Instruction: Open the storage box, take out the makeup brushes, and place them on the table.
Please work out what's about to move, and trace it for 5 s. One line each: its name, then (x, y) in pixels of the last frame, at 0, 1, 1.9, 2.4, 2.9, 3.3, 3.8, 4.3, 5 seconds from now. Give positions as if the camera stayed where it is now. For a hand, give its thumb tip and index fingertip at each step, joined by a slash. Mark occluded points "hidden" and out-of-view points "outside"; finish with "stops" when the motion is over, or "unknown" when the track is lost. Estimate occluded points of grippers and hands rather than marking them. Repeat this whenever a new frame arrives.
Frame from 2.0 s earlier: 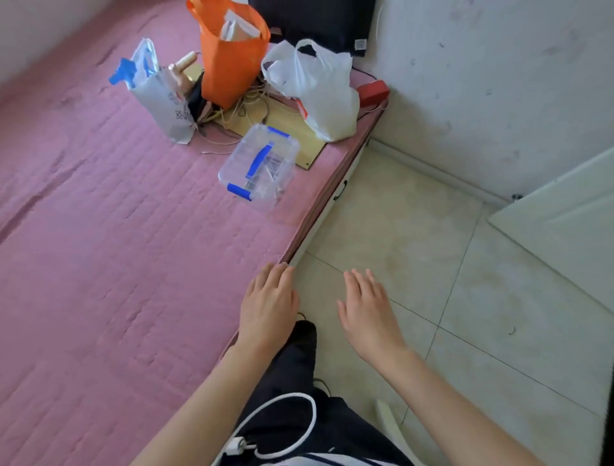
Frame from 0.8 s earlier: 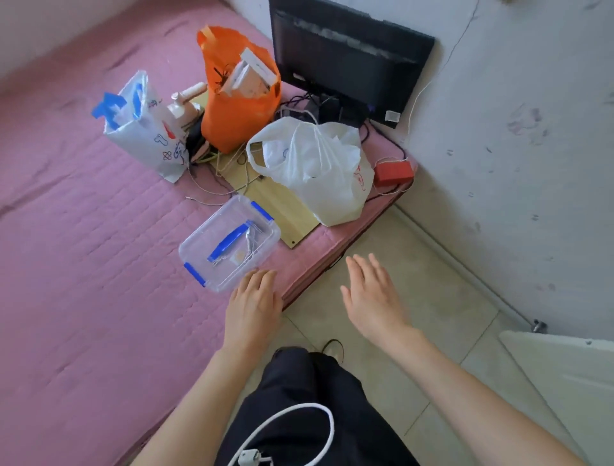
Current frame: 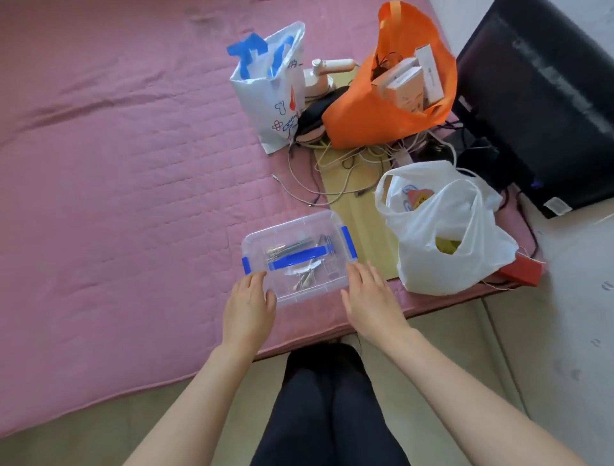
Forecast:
clear box lid with blue handle: (298, 256) (298, 256) (298, 256) (301, 259) (293, 236) (281, 187) (279, 187) (284, 196) (284, 197)
left hand: (267, 289)/(262, 269) (249, 274)/(248, 276) (259, 269)/(247, 252) (298, 273)/(295, 256) (285, 244)/(286, 232) (271, 195)/(273, 184) (269, 192)/(271, 186) (269, 200)/(270, 197) (266, 198)/(265, 193)
right hand: (343, 288)/(350, 262) (345, 239)/(347, 230) (337, 240)/(336, 221) (318, 266)/(311, 252) (306, 238)/(302, 228) (294, 189)/(288, 179) (288, 187)/(284, 179) (297, 193)/(291, 188) (288, 191)/(282, 177)

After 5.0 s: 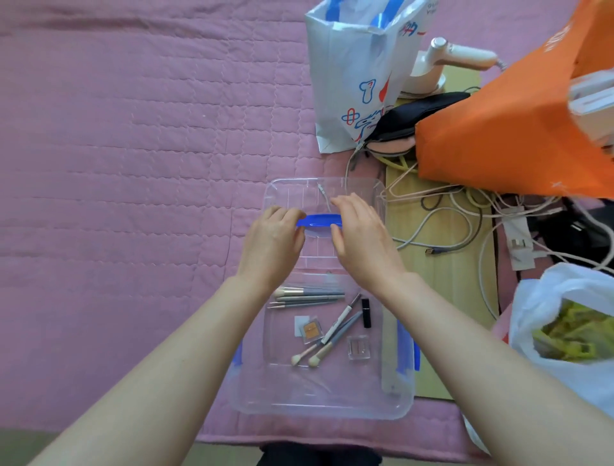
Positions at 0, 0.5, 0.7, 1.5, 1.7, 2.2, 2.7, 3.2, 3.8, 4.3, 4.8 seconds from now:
white makeup pencil with gray cap: (341, 319) (341, 319) (341, 319) (341, 319) (341, 319) (341, 319) (342, 312) (317, 316) (301, 317) (297, 320) (281, 330)
black lipstick tube: (366, 313) (366, 313) (366, 313) (366, 313) (366, 313) (366, 313) (366, 313) (351, 297) (330, 307) (312, 306) (300, 319)
left hand: (299, 224)/(300, 215) (307, 330)/(306, 326) (307, 341)/(304, 337) (311, 336)/(309, 323) (305, 334)/(305, 327) (309, 317)/(315, 323) (333, 315)/(326, 314) (299, 318)/(302, 309) (290, 325)/(288, 320) (288, 335)/(287, 330) (280, 341)/(286, 341)
right hand: (337, 225)/(335, 199) (352, 340)/(347, 317) (352, 353)/(348, 338) (360, 348)/(351, 328) (348, 353)/(345, 339) (342, 338)/(337, 332) (358, 319)/(359, 309) (356, 334)/(363, 335) (345, 308)/(339, 297) (334, 320)/(326, 308) (314, 314)/(310, 308)

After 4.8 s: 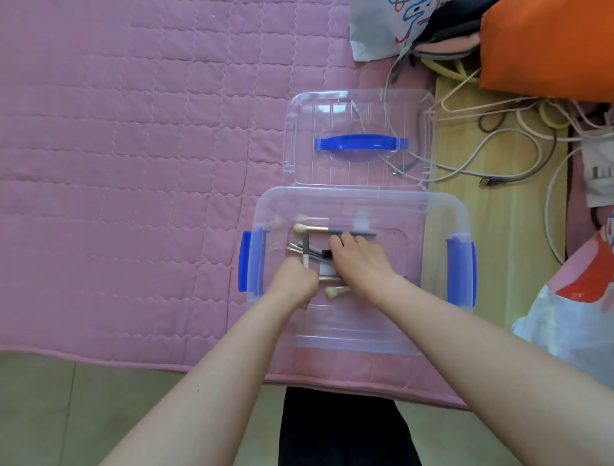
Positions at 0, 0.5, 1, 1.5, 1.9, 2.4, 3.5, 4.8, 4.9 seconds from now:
white makeup pencil with gray cap: (306, 263) (327, 274) (244, 442) hidden hidden hidden hidden hidden hidden
slim gray makeup pencil: (341, 232) (340, 232) (455, 454) hidden hidden hidden hidden hidden hidden
black lipstick tube: (328, 254) (355, 244) (449, 355) hidden hidden hidden hidden hidden hidden
left hand: (305, 276)/(312, 277) (330, 266)/(332, 281) (261, 322)/(291, 374) unknown
right hand: (343, 251)/(338, 245) (350, 253)/(359, 249) (384, 303)/(380, 315) unknown

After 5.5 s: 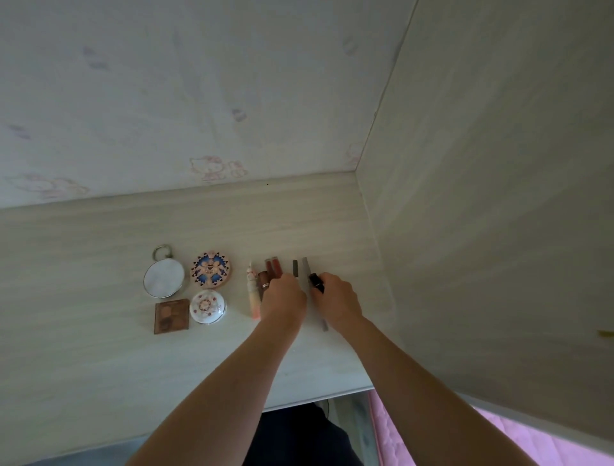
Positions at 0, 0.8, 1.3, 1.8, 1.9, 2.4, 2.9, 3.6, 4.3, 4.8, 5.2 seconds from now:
slim gray makeup pencil: (314, 288) (292, 280) (292, 280) (292, 280) (292, 280) (292, 280) (292, 280) (292, 280) (292, 280) hidden hidden
black lipstick tube: (317, 282) (311, 284) (301, 277) (301, 277) (301, 277) (301, 277) (301, 277) (301, 277) (301, 277) hidden hidden
orange eyeshadow in clear square case: hidden hidden (308, 303) (329, 305) (330, 304) (326, 311) (321, 309) (319, 310) (319, 310) hidden hidden
mauve eyeshadow in clear square case: hidden hidden (344, 291) (341, 281) (339, 280) (328, 278) (316, 280) (316, 280) (316, 280) hidden hidden
left hand: (291, 289)/(290, 288) (299, 305)/(292, 297) (313, 299)/(314, 287) (324, 301)/(331, 293) (326, 302)/(334, 293) (317, 331)/(327, 315) (310, 331)/(319, 316) (296, 345)/(308, 327) outside outside outside
right hand: (314, 282)/(315, 286) (306, 284)/(312, 288) (346, 286)/(332, 277) (341, 276)/(339, 269) (338, 274)/(337, 268) (324, 273)/(332, 265) (335, 278)/(333, 269) (346, 356)/(354, 334) outside outside outside

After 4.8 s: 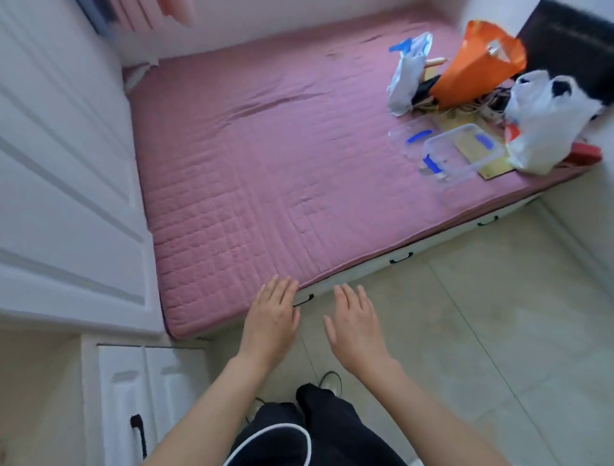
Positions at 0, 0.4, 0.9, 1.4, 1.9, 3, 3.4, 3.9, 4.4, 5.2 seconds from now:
left hand: (297, 305)/(294, 277) (403, 279)/(408, 255) (481, 214)/(491, 199) (558, 184)/(570, 175) outside (536, 109)/(526, 89) (498, 129)/(484, 116) (450, 160)/(444, 156) (446, 174)/(444, 173) (443, 177)/(440, 177)
right hand: (324, 313)/(339, 282) (428, 286)/(450, 265) (510, 233)/(536, 225) (584, 205)/outside outside (554, 106)/(553, 88) (514, 122)/(506, 107) (463, 149)/(454, 139) (441, 162)/(433, 161) (447, 164)/(442, 163)

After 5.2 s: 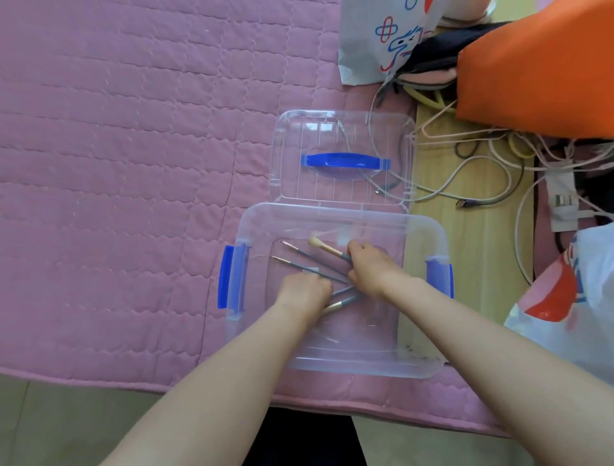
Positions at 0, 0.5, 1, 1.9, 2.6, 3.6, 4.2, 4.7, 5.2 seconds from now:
pair of gray-handled makeup brushes: (333, 301) (324, 300) (306, 303) (299, 303) (210, 319) hidden hidden hidden hidden
bunch of three gray-handled makeup brushes: (338, 261) (330, 259) (322, 255) (338, 264) (376, 331) hidden hidden hidden hidden
left hand: (315, 296)/(317, 287) (336, 297)/(327, 293) (304, 296)/(312, 290) (298, 301)/(304, 298) (221, 335)/(249, 324) unknown
right hand: (352, 268)/(351, 258) (345, 255)/(345, 252) (331, 263)/(332, 258) (346, 270)/(350, 260) (375, 373)/(377, 418) unknown

